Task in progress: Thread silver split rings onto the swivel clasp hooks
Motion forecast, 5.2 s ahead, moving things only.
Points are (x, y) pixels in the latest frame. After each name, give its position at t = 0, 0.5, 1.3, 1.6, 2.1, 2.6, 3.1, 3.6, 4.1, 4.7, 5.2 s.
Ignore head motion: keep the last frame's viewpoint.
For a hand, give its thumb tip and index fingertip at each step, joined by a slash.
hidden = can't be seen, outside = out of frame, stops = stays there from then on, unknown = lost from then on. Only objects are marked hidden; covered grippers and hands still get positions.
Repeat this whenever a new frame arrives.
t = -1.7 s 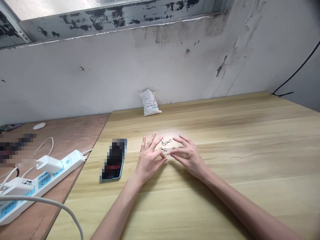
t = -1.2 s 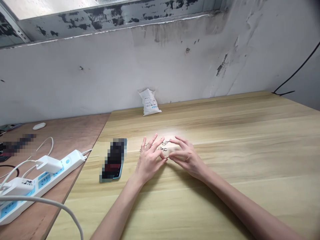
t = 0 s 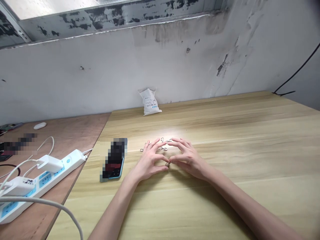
silver split ring: (167, 164) (167, 161) hidden hidden hidden (166, 155) (166, 156) (166, 159) (166, 159) (166, 158) hidden
silver swivel clasp hook: (170, 162) (169, 160) hidden hidden (169, 158) stops
left hand: (168, 169)/(169, 165) (168, 163)/(164, 161) (167, 163)/(170, 161) (166, 164)/(169, 161) (167, 164)/(168, 163) (166, 157)/(165, 156) (167, 156)/(164, 156) (166, 161)/(165, 155) (168, 163)/(170, 159) (168, 161)/(165, 159) (167, 161)/(165, 156)
right hand: (173, 161)/(169, 163) (172, 160)/(170, 162) (174, 157)/(170, 159) (174, 156)/(171, 158) (174, 156)/(171, 158) (174, 156)/(173, 157) (172, 155)/(167, 155) (173, 155)/(171, 158) (173, 155)/(169, 157) (172, 157)/(170, 158) (174, 154)/(171, 156)

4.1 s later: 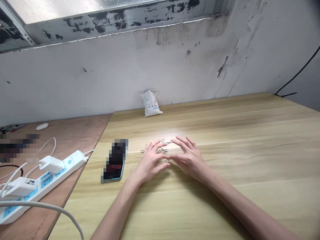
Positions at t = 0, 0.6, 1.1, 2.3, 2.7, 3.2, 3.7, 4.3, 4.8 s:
left hand: (168, 164)/(170, 160) (168, 162)/(165, 160) (168, 162)/(165, 157) (165, 154)/(168, 155) (168, 158)/(171, 161) (169, 158)/(171, 159) (166, 157)/(167, 161) stops
right hand: (174, 156)/(169, 158) (173, 158)/(170, 159) (175, 155)/(172, 158) (172, 161)/(169, 159) (173, 162)/(173, 167) (172, 159)/(175, 162) (173, 159)/(176, 163) (173, 160)/(175, 163) (176, 159)/(178, 162)

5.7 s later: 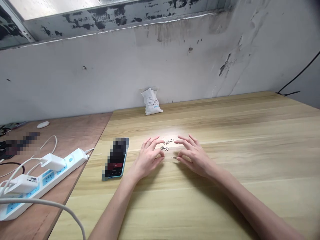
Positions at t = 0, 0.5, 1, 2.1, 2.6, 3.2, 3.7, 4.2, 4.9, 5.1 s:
silver split ring: hidden hidden (164, 151) (169, 154) (171, 157) (170, 155) (169, 156) (168, 156) (167, 154) (166, 152)
silver swivel clasp hook: (166, 149) (166, 149) (168, 151) (171, 155) (173, 157) (172, 155) (172, 155) (171, 154) (170, 154) (169, 153)
left hand: (162, 156)/(163, 158) (164, 156)/(164, 156) (163, 150)/(164, 152) (168, 154)/(169, 156) (170, 157)/(172, 159) (170, 157)/(171, 158) (168, 157)/(171, 159) (167, 157)/(169, 159) (164, 153)/(165, 155) (163, 152)/(164, 154)
right hand: (179, 156)/(180, 159) (179, 155)/(181, 158) (177, 156)/(177, 157) (173, 157)/(173, 161) (176, 153)/(174, 160) (173, 154)/(172, 157) (172, 154)/(172, 158) (172, 155)/(170, 157) (173, 155)/(169, 156) (175, 153)/(169, 153)

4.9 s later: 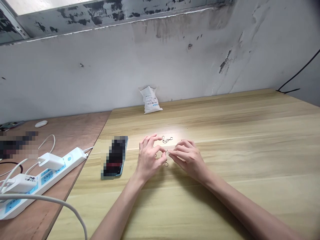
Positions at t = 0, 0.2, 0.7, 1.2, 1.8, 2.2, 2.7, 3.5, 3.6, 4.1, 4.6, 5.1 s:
silver split ring: (166, 152) (165, 151) (167, 151) (168, 156) (167, 159) stops
silver swivel clasp hook: (169, 153) (168, 151) (168, 155) (172, 157) (176, 154) stops
silver split ring: (163, 137) (163, 137) (163, 137) (163, 137) (163, 137) (163, 137) (163, 137) hidden hidden hidden (172, 151) (171, 151)
silver swivel clasp hook: (164, 141) (164, 141) (164, 141) (164, 141) (164, 141) (164, 141) hidden hidden hidden hidden (173, 154) (173, 153)
left hand: (163, 151)/(164, 153) (162, 150)/(163, 152) (165, 151)/(167, 153) (166, 155)/(168, 157) (163, 157)/(164, 161) (163, 157)/(164, 159) (165, 140)/(163, 143) (163, 138)/(163, 140) (163, 139)/(163, 141) (171, 151)/(174, 150) (169, 152)/(174, 150) (169, 152)/(172, 152)
right hand: (172, 153)/(168, 154) (174, 152)/(168, 151) (170, 156)/(169, 161) (175, 157)/(177, 161) (178, 147)/(175, 149) (180, 152)/(176, 154) (178, 150)/(177, 153) (179, 150)/(175, 154) (179, 150)/(175, 155) (173, 153)/(169, 151) (175, 151)/(168, 157) (173, 152)/(169, 154)

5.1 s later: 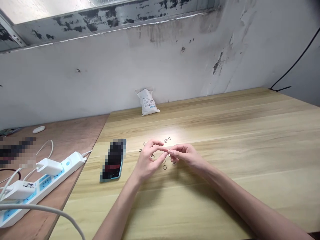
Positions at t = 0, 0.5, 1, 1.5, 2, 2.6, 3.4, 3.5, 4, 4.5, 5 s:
silver split ring: (167, 152) (166, 152) (164, 152) (165, 150) (165, 153) (163, 160) stops
silver swivel clasp hook: (168, 139) (168, 139) (168, 139) (168, 139) (168, 139) (168, 139) (166, 142) (166, 147) (167, 149) (168, 153) (168, 154)
silver split ring: (166, 141) (166, 141) (166, 141) (166, 141) (166, 141) (166, 141) (163, 143) (164, 145) (165, 147) (165, 149) (166, 152)
left hand: (165, 153)/(169, 152) (165, 154)/(169, 155) (161, 153)/(163, 154) (162, 151)/(163, 152) (162, 154)/(164, 156) (158, 159)/(160, 162) (161, 141)/(162, 143) (161, 143)/(163, 144) (169, 151)/(170, 153) (165, 151)/(169, 151) (164, 151)/(167, 152)
right hand: (170, 152)/(166, 155) (169, 154)/(163, 152) (171, 153)/(165, 153) (169, 155)/(166, 154) (174, 150)/(171, 152) (181, 150)/(176, 153) (178, 145)/(174, 147) (176, 144)/(172, 144) (169, 153)/(167, 156) stops

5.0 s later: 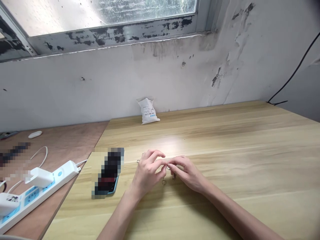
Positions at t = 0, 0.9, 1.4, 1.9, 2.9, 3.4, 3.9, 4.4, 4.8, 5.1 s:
silver swivel clasp hook: (169, 167) (168, 165) (170, 163) (172, 159) (174, 158) stops
silver split ring: (166, 165) (166, 163) (165, 165) (159, 170) (147, 179) hidden hidden hidden hidden hidden
silver clasp hook with ring: hidden hidden hidden hidden (147, 157) (168, 171) (168, 170) (171, 168) (171, 169) (168, 170)
left hand: (164, 164)/(167, 165) (164, 163)/(167, 165) (162, 166)/(164, 168) (155, 172)/(156, 175) (146, 157)/(146, 160) (168, 172)/(167, 173) (165, 168)/(171, 167) (163, 167)/(169, 166) (163, 167)/(169, 167) (163, 165)/(165, 167)
right hand: (169, 164)/(165, 168) (171, 169)/(173, 176) (175, 163)/(174, 168) (176, 159)/(175, 163) (173, 163)/(168, 162) (167, 168)/(167, 179) (169, 165)/(170, 175) (170, 162)/(171, 172) (170, 162)/(171, 173) (168, 165)/(167, 173)

